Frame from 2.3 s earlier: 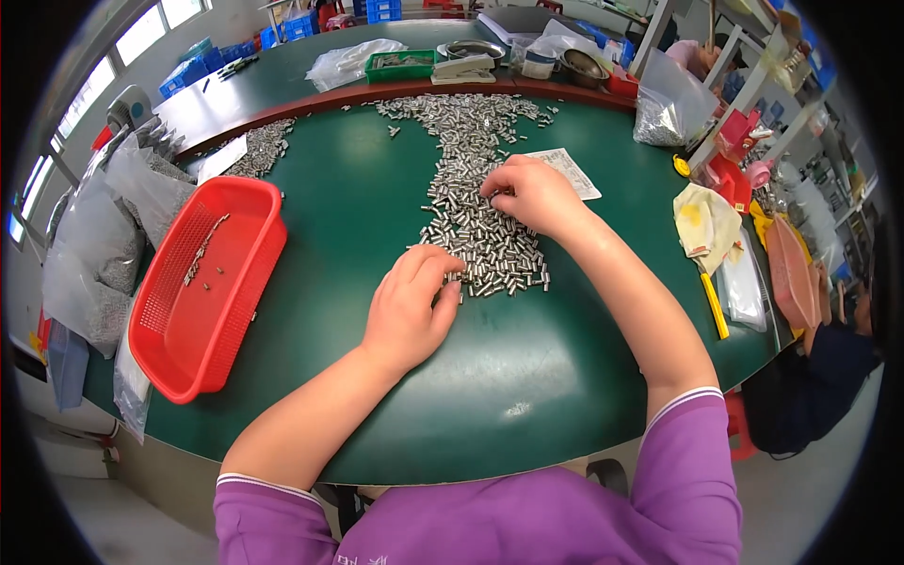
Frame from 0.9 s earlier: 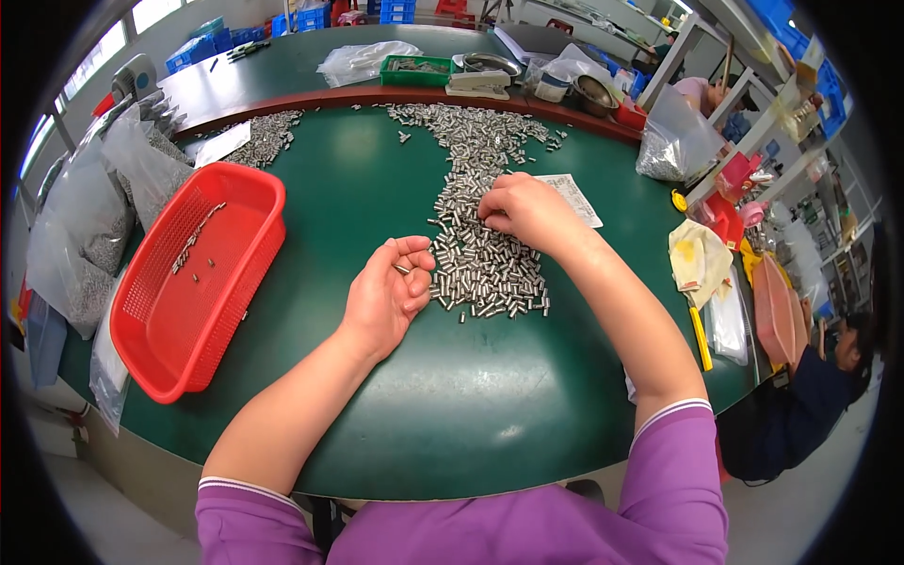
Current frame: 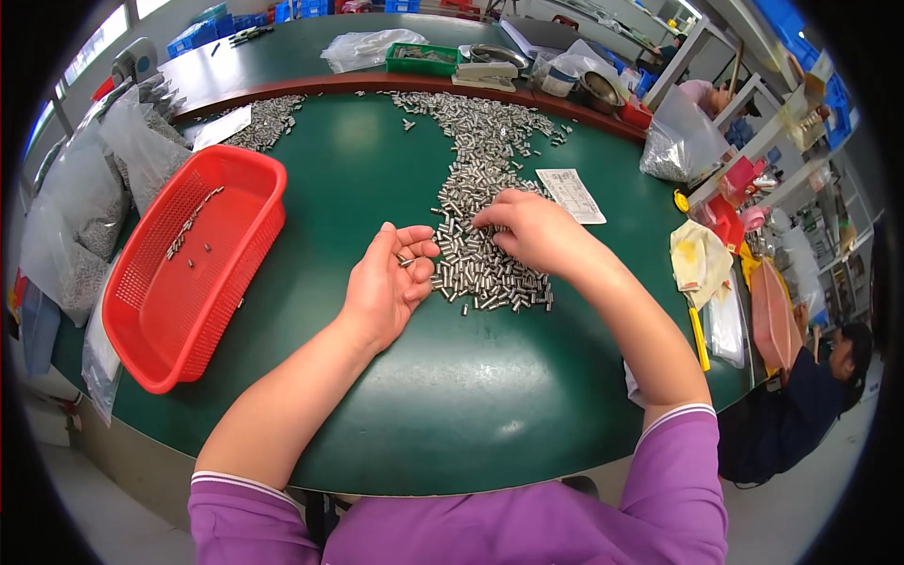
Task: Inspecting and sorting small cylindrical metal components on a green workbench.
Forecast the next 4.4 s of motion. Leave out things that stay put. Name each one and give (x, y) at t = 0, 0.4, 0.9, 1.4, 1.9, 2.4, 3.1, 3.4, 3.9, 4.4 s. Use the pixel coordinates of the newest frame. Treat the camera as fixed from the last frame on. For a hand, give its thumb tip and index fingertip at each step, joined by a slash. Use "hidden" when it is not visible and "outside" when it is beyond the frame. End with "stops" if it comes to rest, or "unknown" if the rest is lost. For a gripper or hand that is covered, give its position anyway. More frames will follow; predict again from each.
small bunch of metal cylinders: (405, 261) hidden hidden hidden hidden hidden (483, 257) (465, 238) (470, 246) (444, 215)
large pile of metal cylinders: (483, 243) (484, 242) (493, 242) (494, 240) (492, 244) (496, 248) (526, 232) (526, 232) (526, 232) (498, 243)
left hand: (390, 220)/(427, 232) (416, 260)/(424, 231) (416, 247)/(425, 232) (419, 253)/(428, 240) (419, 264)/(428, 244) (414, 253)/(426, 244) (494, 206)/(511, 243) (468, 199)/(492, 228) (482, 210)/(497, 233) (458, 193)/(467, 195)
right hand: (500, 236)/(482, 223) (514, 287)/(481, 272) (558, 249)/(540, 236) (534, 315)/(511, 294) (539, 272)/(517, 256) (527, 270)/(524, 259) (529, 241)/(529, 235) (548, 256)/(544, 246) (528, 277)/(526, 266) (515, 289)/(505, 279)

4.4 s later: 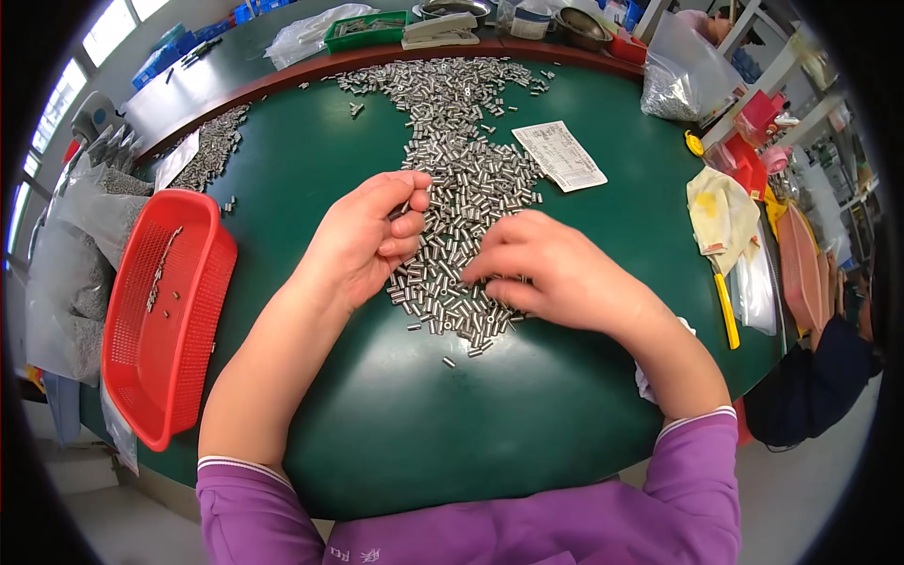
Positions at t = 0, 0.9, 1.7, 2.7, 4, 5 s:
small bunch of metal cylinders: (398, 212) (373, 193) (379, 200) (389, 200) (384, 193) (372, 188)
left hand: (410, 182)/(424, 182) (376, 170)/(385, 161) (382, 174)/(393, 168) (389, 173)/(401, 169) (383, 170)/(393, 162) (366, 164)/(376, 156)
right hand: (496, 288)/(481, 277) (553, 256)/(525, 250) (573, 357)/(516, 339) (505, 342)/(452, 330) (494, 293)/(442, 282) (430, 199)/(431, 190)

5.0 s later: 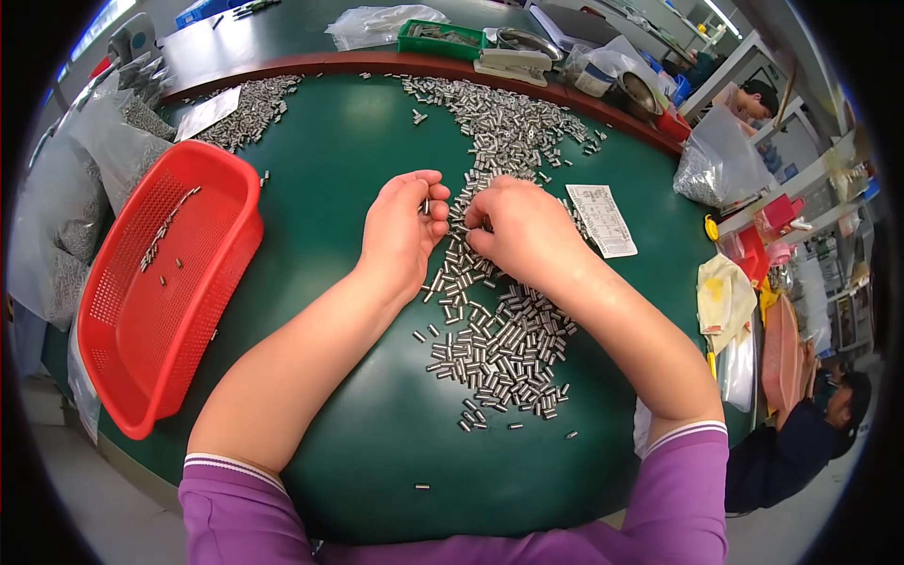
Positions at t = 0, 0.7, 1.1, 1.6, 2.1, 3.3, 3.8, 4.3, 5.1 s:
small bunch of metal cylinders: (425, 206) hidden hidden (461, 228) (438, 214) (429, 212) (427, 211) (427, 212) (452, 235)
single metal cylinder: hidden (517, 216) (498, 217) (505, 218) hidden hidden hidden hidden hidden
left hand: (427, 180)/(436, 174) (469, 191)/(471, 189) (488, 209)/(488, 207) (473, 190)/(494, 202) (431, 165)/(463, 185) (427, 171)/(451, 184) (425, 171)/(450, 184) (425, 171)/(451, 183) (452, 177)/(485, 209)
right hand: (480, 233)/(481, 223) (522, 221)/(507, 208) (513, 231)/(511, 211) (517, 230)/(519, 205) (571, 235)/(556, 222) (601, 272)/(574, 254) (599, 252)/(578, 236) (580, 261)/(557, 245) (554, 241)/(556, 235)

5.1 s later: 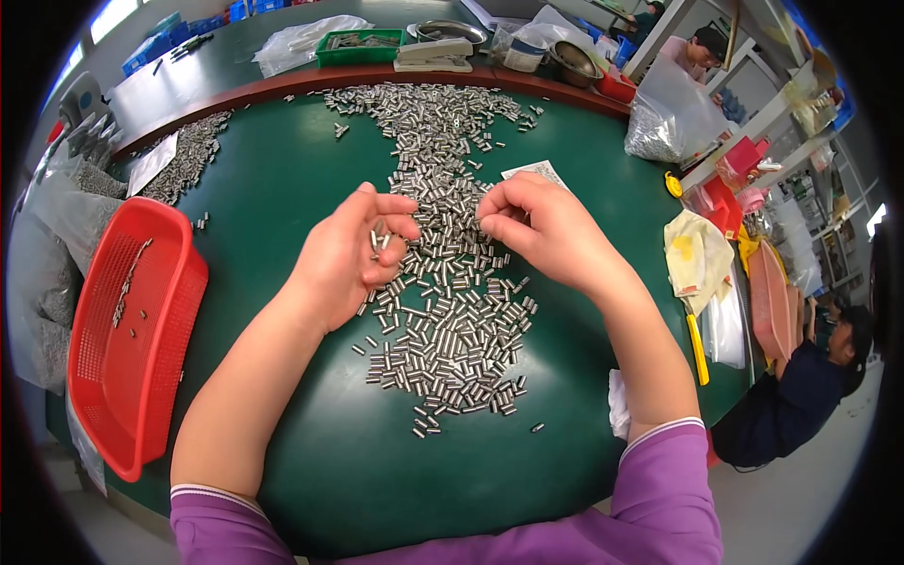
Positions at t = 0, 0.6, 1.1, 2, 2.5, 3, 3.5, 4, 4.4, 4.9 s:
small bunch of metal cylinders: (379, 243) (342, 221) (354, 231) (353, 226) (349, 225) (335, 211) (337, 207) (346, 214) stops
large pile of metal cylinders: (449, 297) (442, 294) (443, 300) (444, 303) (438, 305) (433, 305) (422, 311) (438, 303) stops
left hand: (367, 185)/(409, 210) (349, 189)/(365, 189) (360, 210)/(373, 193) (355, 200)/(371, 192) (351, 197)/(365, 190) (332, 181)/(344, 173) (333, 179)/(348, 171) (341, 184)/(358, 178) stops
right hand: (487, 228)/(489, 221) (510, 272)/(476, 266) (516, 280)/(488, 273) (506, 276)/(465, 283) (478, 271)/(430, 271) (457, 258)/(411, 250) (421, 264)/(377, 248) (495, 235)/(452, 220) (511, 233)/(466, 218) (512, 226)/(471, 211)

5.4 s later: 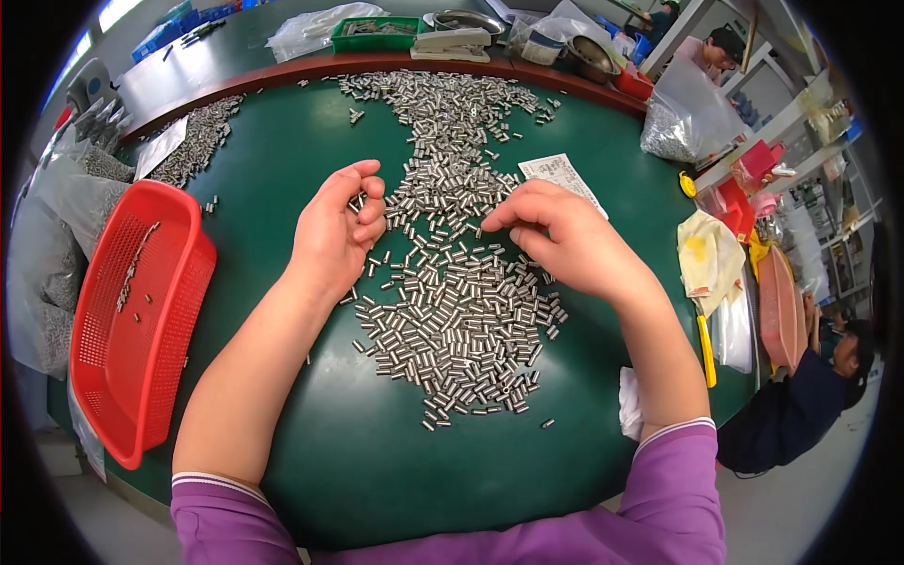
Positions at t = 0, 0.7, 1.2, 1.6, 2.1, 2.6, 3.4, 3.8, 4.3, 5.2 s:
white printed paper slip: (562, 179) (562, 179) (562, 179) (562, 179) (562, 179) (562, 179) (565, 176) (589, 158) (590, 168) (590, 168)
small bunch of metal cylinders: (356, 202) hidden hidden (362, 199) (361, 194) (338, 194) (355, 198) stops
right hand: (519, 242)/(489, 232) (481, 269)/(474, 258) (485, 265)/(480, 254) (477, 261)/(479, 254) (582, 271)/(588, 264) (747, 307)/(743, 301) (572, 229)/(556, 191) (583, 206)/(570, 184) (551, 239)/(525, 223) (539, 246)/(505, 253)

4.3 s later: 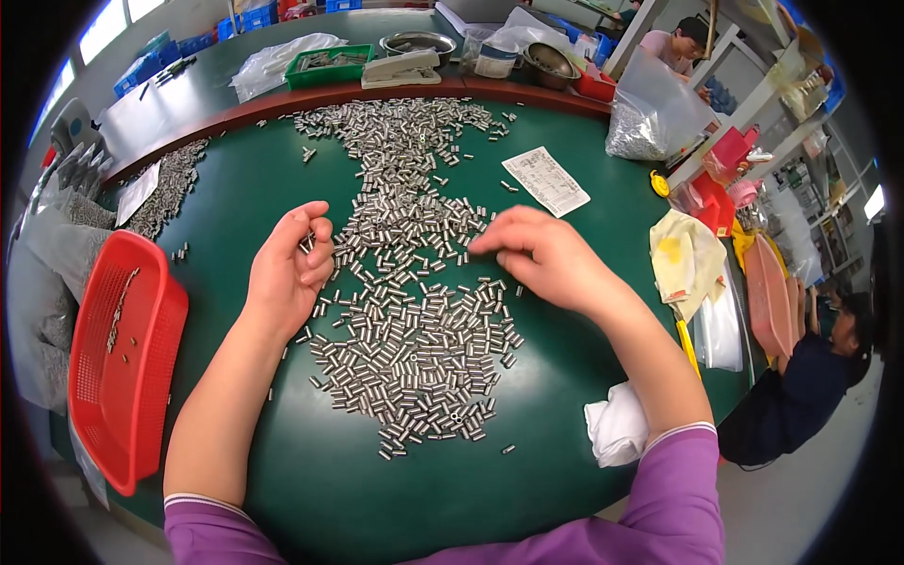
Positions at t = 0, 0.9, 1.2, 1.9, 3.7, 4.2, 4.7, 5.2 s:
small bunch of metal cylinders: (307, 243) (309, 243) (313, 241) (314, 242) (323, 240) (304, 224) stops
left hand: (300, 212)/(323, 207) (302, 210)/(326, 206) (307, 207)/(330, 202) (308, 207)/(332, 202) (317, 208)/(336, 203) (293, 194)/(312, 185) (300, 192)/(320, 186) (302, 193)/(322, 189)
right hand: (507, 259)/(477, 246) (495, 268)/(459, 279) (481, 248)/(438, 246) (481, 242)/(435, 242) (435, 240)/(387, 240) (411, 253)/(365, 250) (416, 230)/(368, 230) (439, 216)/(392, 212)

